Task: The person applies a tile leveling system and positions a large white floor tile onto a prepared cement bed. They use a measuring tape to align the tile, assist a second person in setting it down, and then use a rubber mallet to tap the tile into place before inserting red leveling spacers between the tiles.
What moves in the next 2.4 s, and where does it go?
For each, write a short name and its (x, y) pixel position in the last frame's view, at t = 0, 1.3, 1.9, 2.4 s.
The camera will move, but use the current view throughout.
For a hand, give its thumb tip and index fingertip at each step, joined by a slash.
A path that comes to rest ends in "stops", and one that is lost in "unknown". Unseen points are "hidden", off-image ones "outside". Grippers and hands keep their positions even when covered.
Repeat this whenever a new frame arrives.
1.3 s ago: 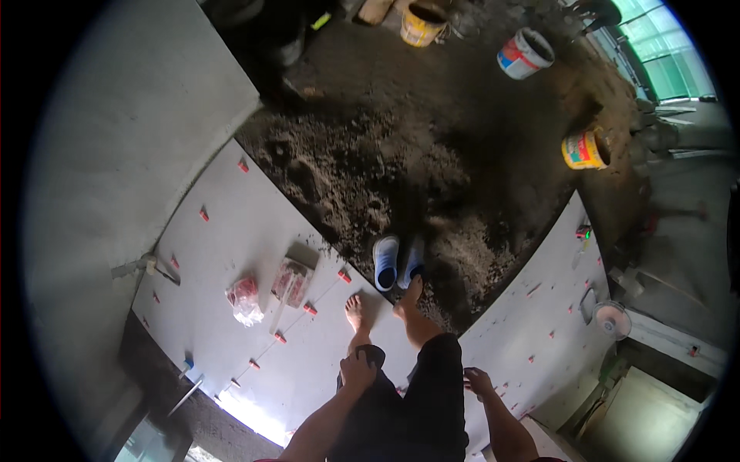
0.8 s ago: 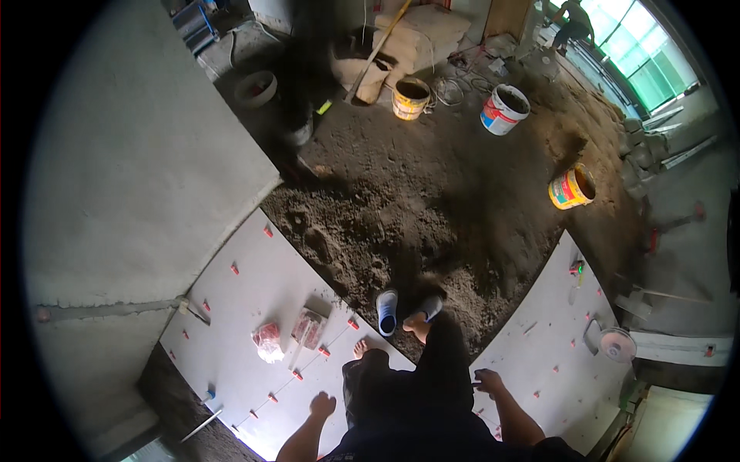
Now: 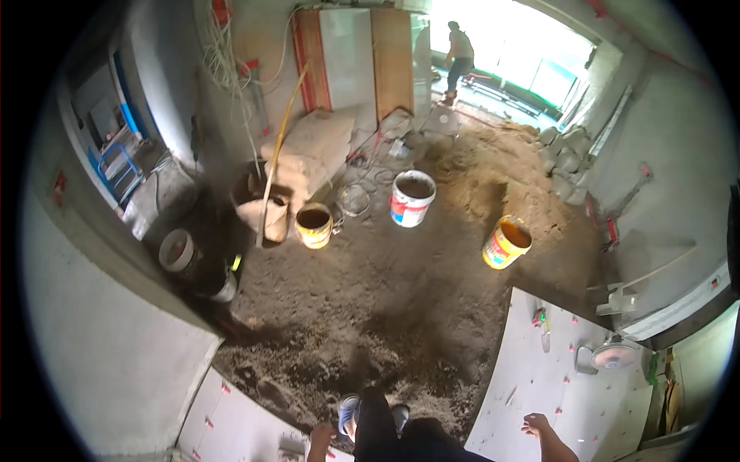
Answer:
left hand: (333, 429)/(331, 428) (385, 263)/(377, 266) (410, 208)/(405, 211) (432, 162)/(429, 165)
right hand: (524, 420)/(523, 420) (506, 327)/(503, 333) (524, 241)/(522, 248) (520, 228)/(517, 232)

